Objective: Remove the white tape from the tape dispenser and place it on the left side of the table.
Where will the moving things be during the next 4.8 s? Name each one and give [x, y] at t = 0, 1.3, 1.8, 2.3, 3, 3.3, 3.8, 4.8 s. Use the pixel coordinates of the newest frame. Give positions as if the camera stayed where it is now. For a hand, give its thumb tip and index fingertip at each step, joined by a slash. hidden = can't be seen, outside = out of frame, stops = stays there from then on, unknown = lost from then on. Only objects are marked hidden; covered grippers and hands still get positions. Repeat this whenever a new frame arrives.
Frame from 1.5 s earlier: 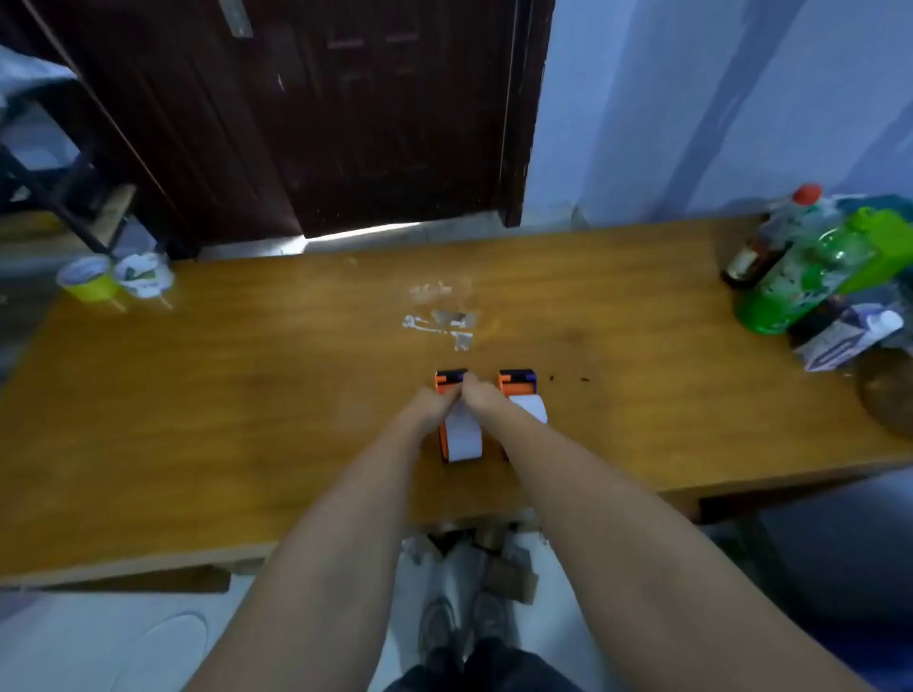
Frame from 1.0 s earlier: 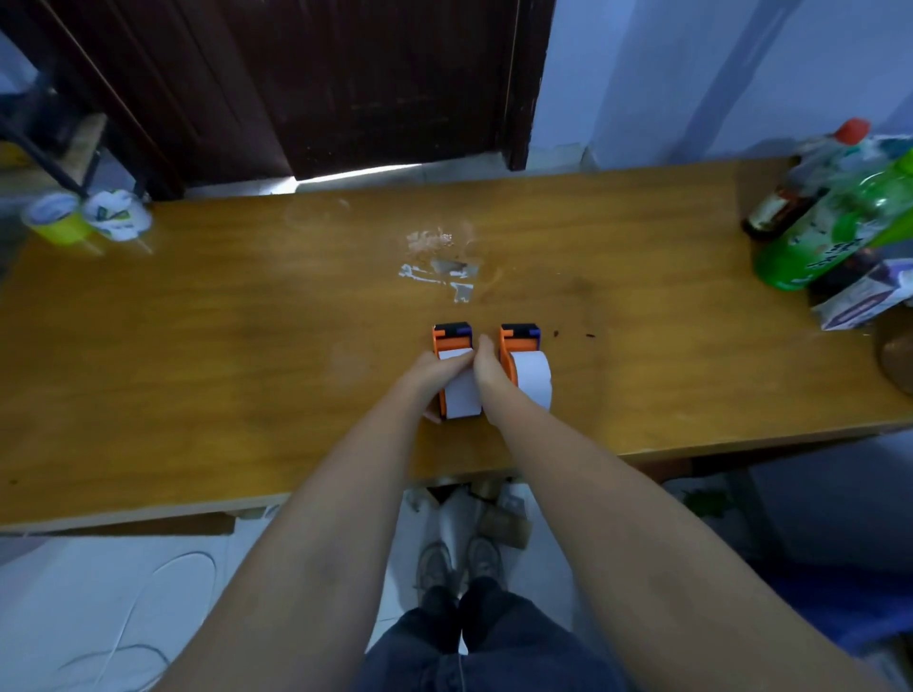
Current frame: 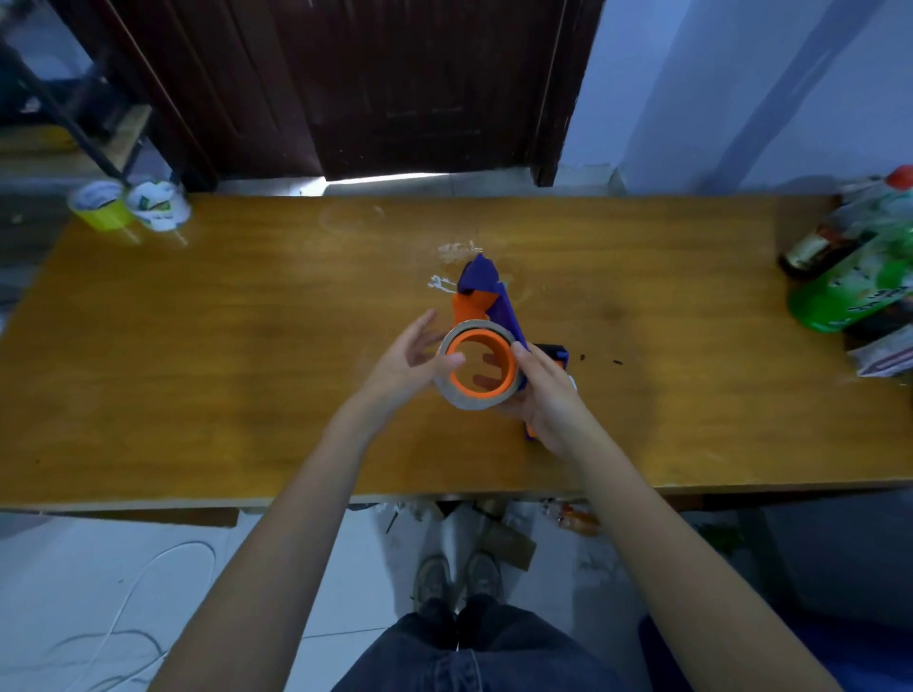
orange and blue tape dispenser: [482, 322] [468, 322] [478, 338] [467, 395] [470, 385] stops
white tape roll with green core: [476, 365] [456, 366] [399, 338] [439, 358] [471, 370] [393, 386] [158, 480] outside
left hand: [471, 359]/[440, 310] [479, 420]/[460, 323] [427, 356]/[384, 314] [468, 382]/[420, 327] [491, 408]/[466, 341] [432, 420]/[366, 343] [161, 477]/[179, 464] outside
right hand: [509, 344]/[491, 342] [503, 350]/[479, 346] [510, 350]/[481, 344] [496, 395]/[480, 403] [515, 393]/[508, 423] [426, 374]/[423, 383] [232, 450]/[248, 444] outside

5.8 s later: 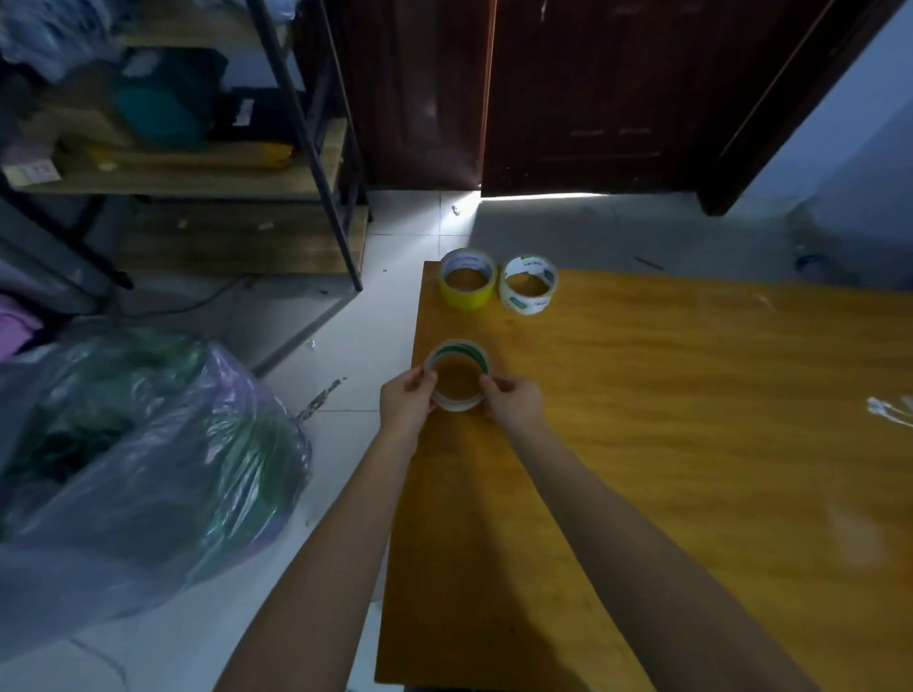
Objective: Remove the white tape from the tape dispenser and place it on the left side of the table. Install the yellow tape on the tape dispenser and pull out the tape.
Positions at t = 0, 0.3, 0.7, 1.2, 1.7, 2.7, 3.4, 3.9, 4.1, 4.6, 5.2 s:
white tape roll with green core: [458, 375] [458, 362] [457, 363] [456, 348] [459, 285] stops
yellow tape roll: [466, 278] [466, 278] [461, 274] [472, 236] [541, 328] [854, 549] outside outside outside outside outside
left hand: [435, 371]/[425, 366] [435, 348]/[424, 345] [475, 437]/[463, 387] [472, 418]/[461, 371] [481, 329]/[467, 288] [850, 532]/[826, 512] outside outside outside outside outside
right hand: [482, 372]/[483, 382] [482, 353]/[491, 363] [465, 307]/[459, 279] [486, 271]/[477, 260] [542, 371]/[536, 351] [908, 601]/[874, 588] outside outside outside outside outside

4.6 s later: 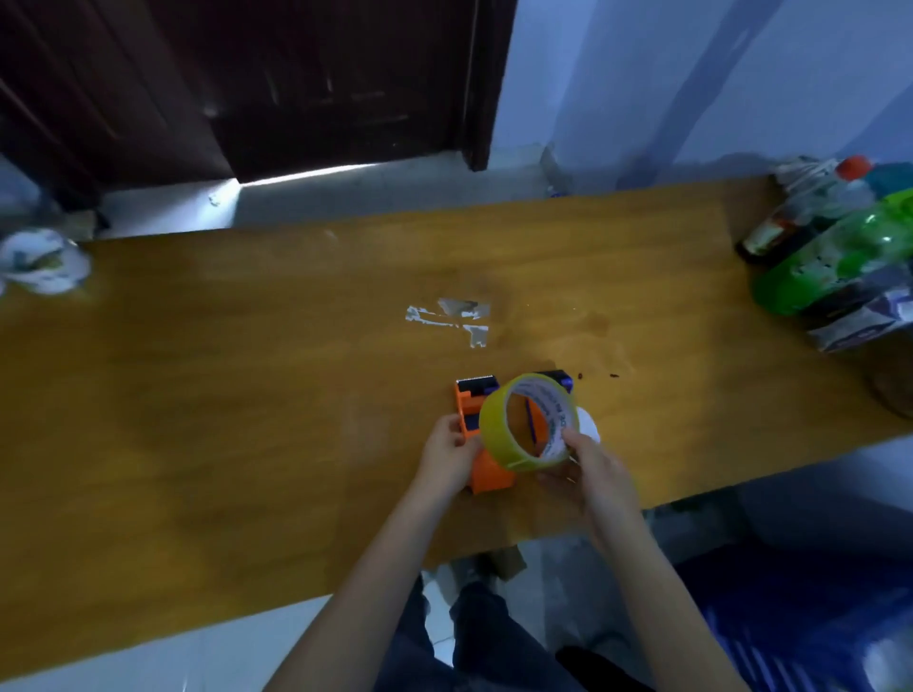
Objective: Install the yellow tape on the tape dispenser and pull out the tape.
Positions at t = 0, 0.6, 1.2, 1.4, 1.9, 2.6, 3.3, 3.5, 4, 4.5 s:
orange and blue tape dispenser: [482, 428] [462, 429] [473, 442] [475, 440] [463, 398] [461, 413] [473, 412] [482, 411] [483, 446] [485, 426]
yellow tape roll: [528, 422] [482, 455] [491, 446] [497, 440] [469, 442] [448, 458] [458, 461] [459, 445] [470, 492] [492, 497]
left hand: [484, 430]/[464, 417] [430, 442]/[431, 441] [452, 458]/[459, 450] [446, 444]/[453, 435] [423, 456]/[424, 425] [418, 430]/[429, 428] [471, 397]/[423, 371] [491, 452]/[459, 402] [476, 418]/[472, 432] [512, 492]/[507, 473]
right hand: [562, 429]/[542, 443] [512, 450]/[494, 456] [523, 443]/[502, 454] [529, 441]/[508, 451] [498, 432]/[479, 447] [468, 417]/[501, 373] [460, 425]/[454, 405] [472, 426]/[453, 412] [473, 483]/[449, 462] [472, 480]/[456, 458]

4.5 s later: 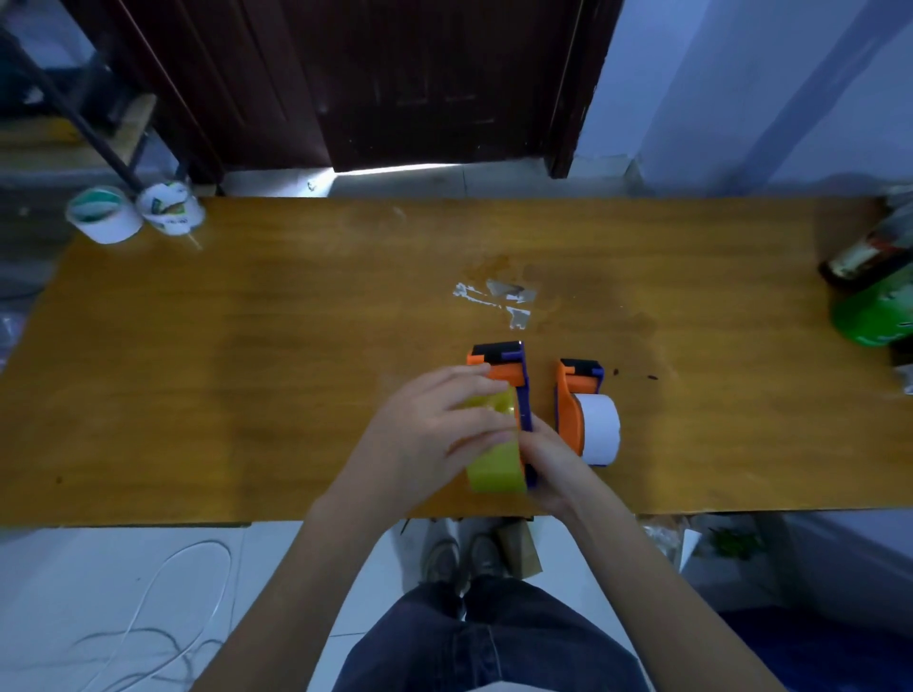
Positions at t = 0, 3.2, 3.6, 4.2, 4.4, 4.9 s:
orange and blue tape dispenser: [502, 385] [469, 397] [468, 403] [473, 383] [470, 389] [465, 393]
yellow tape roll: [494, 442] [515, 448] [511, 455] [517, 426] [521, 421] [471, 439]
left hand: [506, 428]/[508, 417] [447, 364]/[451, 355] [447, 353]/[469, 362] [490, 391]/[478, 352] [479, 393]/[472, 358] [467, 395]/[431, 354]

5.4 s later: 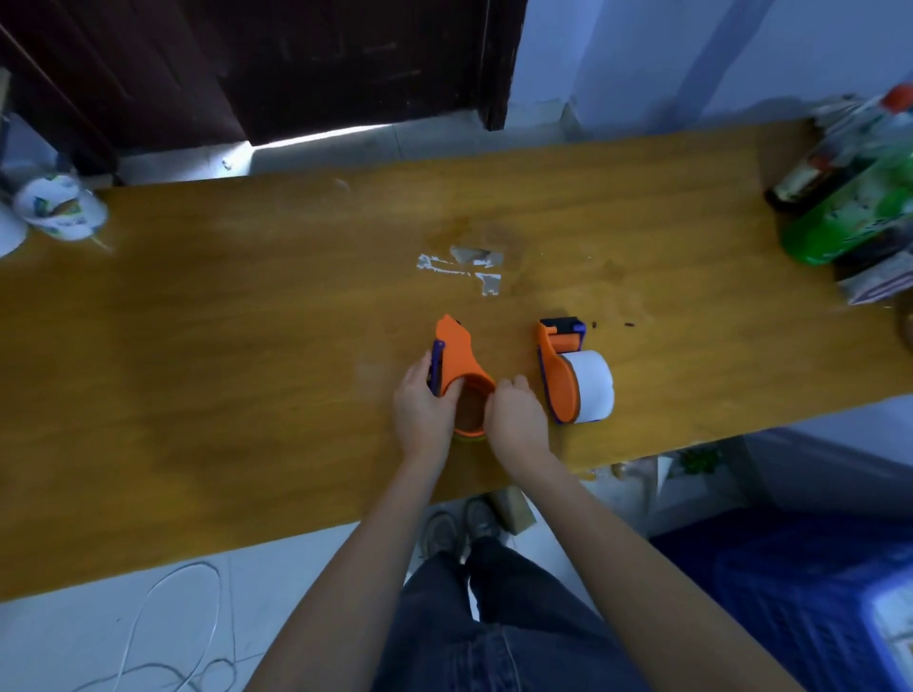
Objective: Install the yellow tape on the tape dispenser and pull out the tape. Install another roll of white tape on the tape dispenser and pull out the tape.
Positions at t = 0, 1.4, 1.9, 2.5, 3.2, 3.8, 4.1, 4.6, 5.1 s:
orange and blue tape dispenser: [564, 362] [587, 351] [594, 319] [600, 316] [596, 314] [579, 344] [559, 368] [545, 374] [540, 363]
white tape roll with black-lettered core: [588, 385] [582, 381] [586, 359] [611, 359] [612, 355] [569, 329] [569, 355] [571, 360] [561, 363]
left hand: [463, 377]/[425, 348] [603, 356]/[573, 359] [588, 355]/[561, 335] [637, 406]/[601, 313] [639, 410]/[596, 311] [613, 363]/[549, 305] [604, 393]/[544, 325] [601, 398]/[556, 330] [600, 404]/[537, 329]
right hand: [498, 389]/[502, 389] [600, 374]/[596, 385] [629, 351]/[617, 333] [642, 352]/[613, 331] [641, 354]/[602, 339] [610, 355]/[589, 359] [590, 386]/[578, 381] [572, 388]/[563, 388] [604, 350]/[588, 359]

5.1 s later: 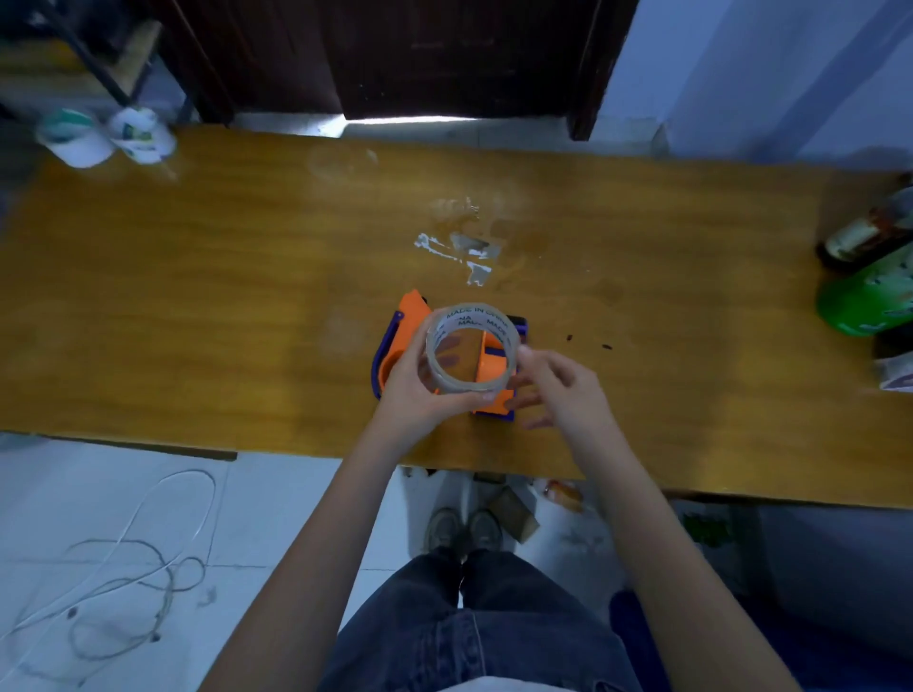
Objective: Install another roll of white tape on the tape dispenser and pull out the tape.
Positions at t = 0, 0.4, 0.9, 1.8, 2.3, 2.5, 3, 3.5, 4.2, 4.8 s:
white tape roll with black-lettered core: [472, 348] [369, 360] [173, 398] [39, 281] [90, 222] [106, 217] [87, 201] [116, 193] [128, 131] [128, 131]
white tape roll with green printed label: [143, 134] [143, 134] [143, 134] [143, 134] [143, 134] [143, 134] [143, 134] [150, 95] [144, 147] [161, 248]
left hand: [499, 397]/[460, 310] [336, 382]/[329, 365] [110, 423]/[128, 408] outside [31, 207]/[50, 212] [59, 203]/[76, 209] [74, 243]/[73, 207] [103, 256]/[101, 210] [75, 124]/[100, 125] [122, 231]/[157, 225]
right hand: [521, 348]/[511, 355] [399, 362]/[400, 351] [186, 398]/[203, 383] [29, 274]/[68, 279] [91, 219]/[117, 231] [103, 210]/[123, 226] [105, 143]/[129, 132] [137, 113]/[142, 113] [130, 186]/[120, 176] [139, 254]/[162, 263]

